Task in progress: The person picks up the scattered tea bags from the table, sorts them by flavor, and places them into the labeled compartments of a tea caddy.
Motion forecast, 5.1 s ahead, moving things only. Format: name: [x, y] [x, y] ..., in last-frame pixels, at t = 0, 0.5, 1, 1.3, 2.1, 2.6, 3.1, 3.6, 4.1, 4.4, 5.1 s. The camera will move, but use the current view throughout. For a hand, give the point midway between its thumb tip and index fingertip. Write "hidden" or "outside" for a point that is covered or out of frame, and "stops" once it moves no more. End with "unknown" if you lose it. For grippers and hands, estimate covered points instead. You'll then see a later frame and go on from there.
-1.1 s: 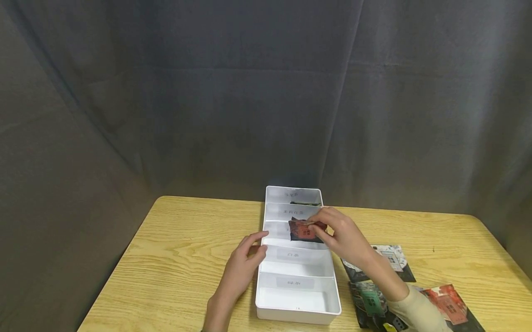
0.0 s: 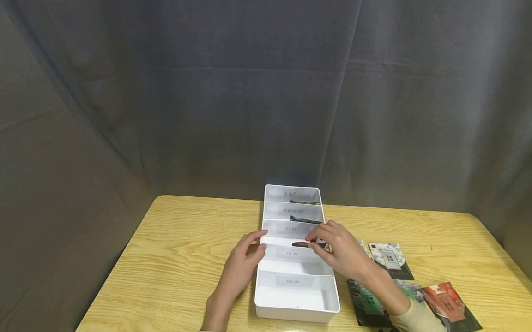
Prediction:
right hand: [307, 238] [321, 234] [343, 236] [364, 244] [404, 250] [420, 261] [425, 267] [430, 277] [431, 284] [435, 286] [443, 288]

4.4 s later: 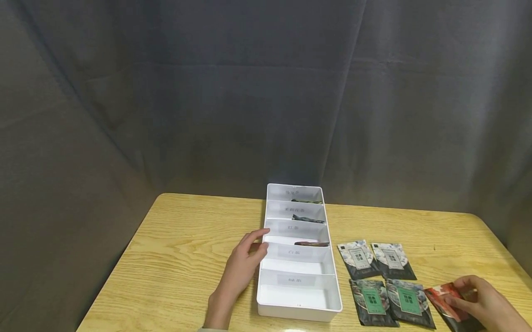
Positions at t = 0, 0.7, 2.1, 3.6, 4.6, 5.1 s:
red and black tea bag packet: [451, 305] [455, 309] [427, 258] [344, 222] [308, 226] [309, 237]
right hand: [437, 286] [446, 288] [425, 241] [355, 214] [320, 219] [320, 226]

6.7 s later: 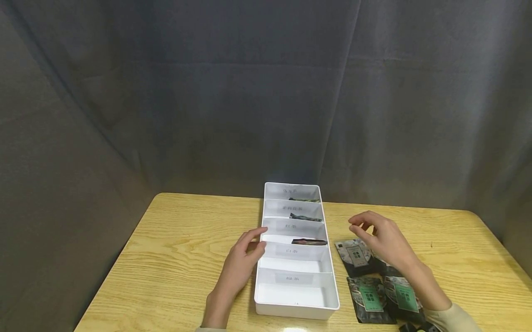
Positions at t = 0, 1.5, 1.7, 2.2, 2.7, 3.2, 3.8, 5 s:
white and black tea bag packet: [357, 256] [357, 256] [357, 256] [357, 256] [358, 257] [355, 254] [357, 245] [343, 230]
right hand: [346, 221] [359, 234] [359, 234] [357, 236] [354, 239] [360, 236] [366, 228] [361, 216]

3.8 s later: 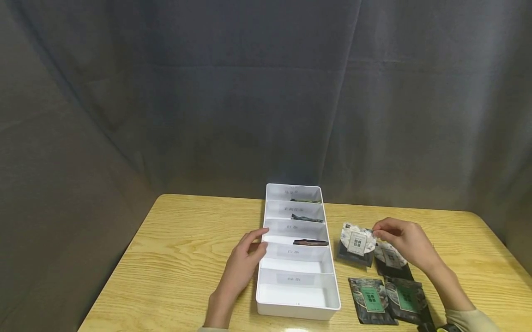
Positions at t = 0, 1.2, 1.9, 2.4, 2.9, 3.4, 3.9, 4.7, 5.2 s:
white and black tea bag packet: [357, 244] [343, 230] [318, 240] [310, 248] [311, 260] [310, 269] stops
right hand: [368, 228] [362, 217] [338, 227] [329, 236] [327, 247] [322, 262] [326, 266] [351, 245] [362, 236]

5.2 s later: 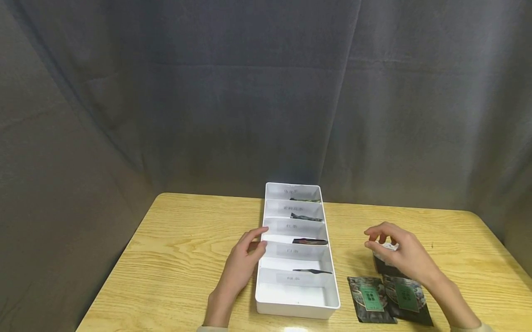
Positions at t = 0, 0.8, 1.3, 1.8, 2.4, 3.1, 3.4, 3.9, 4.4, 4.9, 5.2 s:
white and black tea bag packet: [387, 260] [387, 260] [387, 260] [387, 260] [387, 260] [387, 260] [394, 259] [395, 257] [391, 248] [382, 240] [375, 236]
right hand: [361, 235] [374, 234] [382, 236] [389, 237] [391, 239] [390, 243] [394, 245] [395, 241] [396, 231] [390, 224] [385, 223]

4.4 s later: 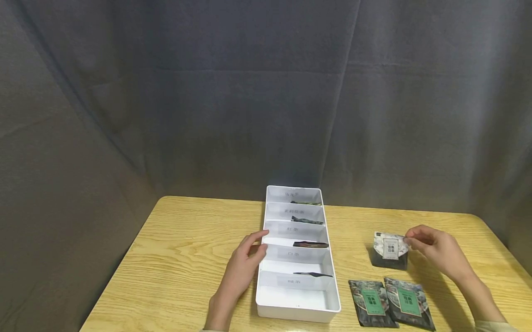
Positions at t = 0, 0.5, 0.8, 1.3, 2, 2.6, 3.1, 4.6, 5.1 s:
white and black tea bag packet: [391, 251] [381, 242] [374, 238] [353, 237] [334, 243] [312, 254] [313, 265] [310, 271] [310, 271]
right hand: [397, 234] [391, 227] [386, 225] [369, 225] [353, 233] [333, 243] [329, 254] [354, 263] [363, 265]

